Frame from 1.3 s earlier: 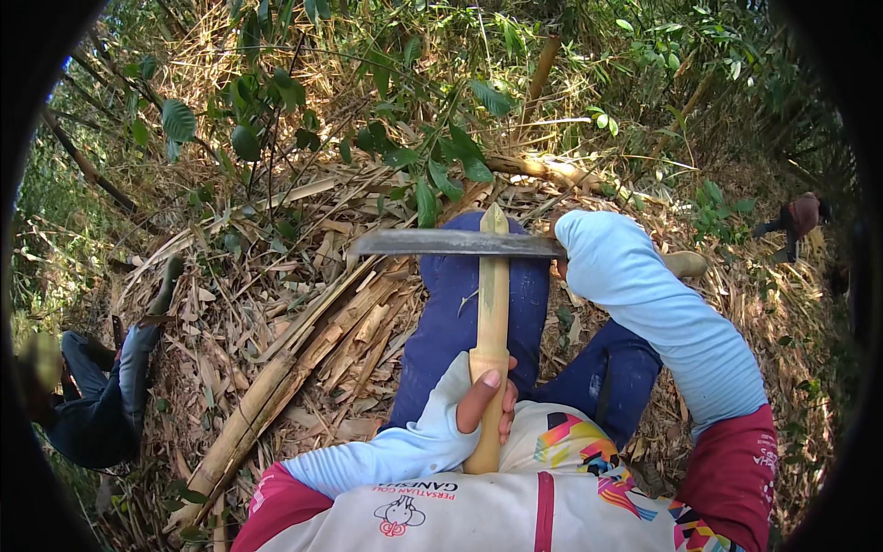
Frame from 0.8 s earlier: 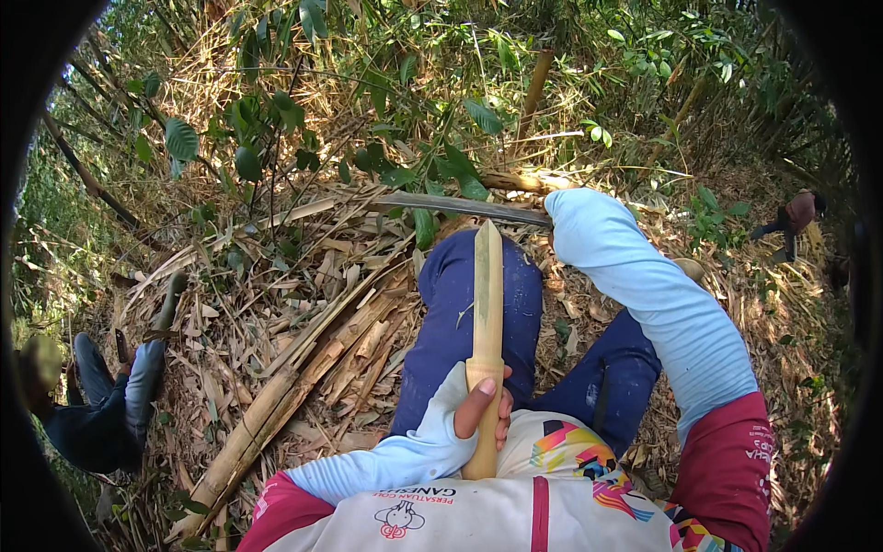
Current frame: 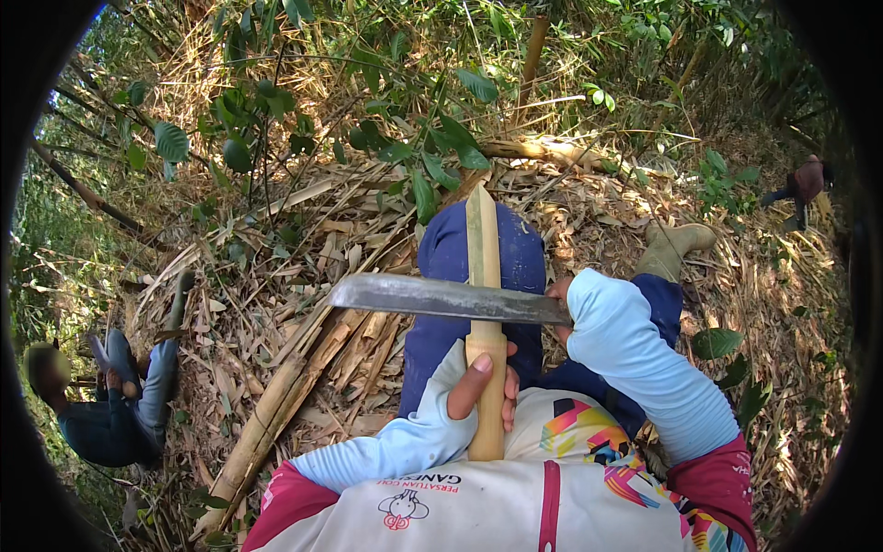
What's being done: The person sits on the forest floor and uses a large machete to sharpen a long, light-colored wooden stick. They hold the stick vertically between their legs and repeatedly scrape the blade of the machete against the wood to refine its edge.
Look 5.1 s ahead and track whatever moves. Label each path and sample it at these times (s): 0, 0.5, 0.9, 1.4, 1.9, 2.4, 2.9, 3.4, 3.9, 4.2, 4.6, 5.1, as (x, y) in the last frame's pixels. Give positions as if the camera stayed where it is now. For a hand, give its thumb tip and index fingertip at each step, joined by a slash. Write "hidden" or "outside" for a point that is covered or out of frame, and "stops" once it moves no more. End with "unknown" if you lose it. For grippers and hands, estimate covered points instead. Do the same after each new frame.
large steel machete: (462, 301) (444, 328) (449, 254) (501, 167) (460, 314) (440, 346) (439, 315) (441, 289) (448, 269) (450, 243) (445, 206) (486, 180)
left hand: (487, 353)/(509, 350) (486, 355)/(508, 351) (486, 356)/(505, 349) (486, 354)/(507, 348) (490, 357)/(513, 351) (492, 361)/(510, 378) (492, 358)/(510, 345) stops
right hand: (558, 326)/(557, 299) (558, 333)/(551, 308) (563, 278)/(558, 252) (566, 229)/(570, 204) (564, 332)/(563, 305) (548, 349)/(546, 324) (551, 324)/(551, 298) (556, 308)/(553, 281) (561, 282)/(562, 263) (562, 263)/(562, 244) (554, 230)/(547, 212) (554, 256)/(560, 226)

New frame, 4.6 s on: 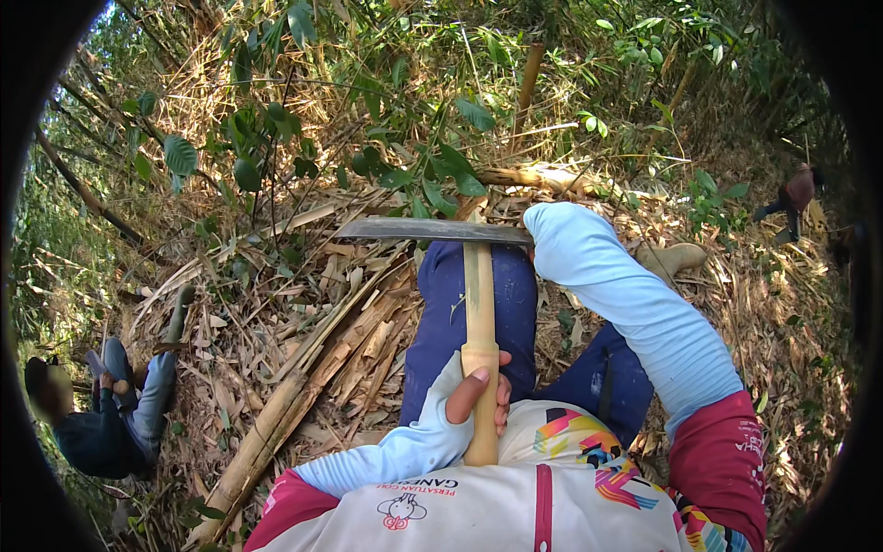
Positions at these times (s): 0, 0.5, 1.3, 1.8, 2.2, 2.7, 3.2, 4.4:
large steel machete: (444, 230) (482, 207) (449, 308) (452, 266) (448, 312) (449, 276) (450, 261) (455, 313)
left hand: (487, 369)/(502, 358) (479, 362)/(501, 362) (479, 358)/(505, 369) (475, 358)/(505, 369) (479, 359)/(506, 368) (479, 359)/(506, 368) (479, 359)/(503, 368) (471, 357)/(503, 367)
right hand: (545, 252)/(539, 236) (546, 276)/(550, 249) (547, 329)/(544, 307) (547, 298)/(546, 273) (547, 329)/(546, 306) (545, 300)/(548, 282) (543, 287)/(546, 270) (550, 338)/(551, 313)

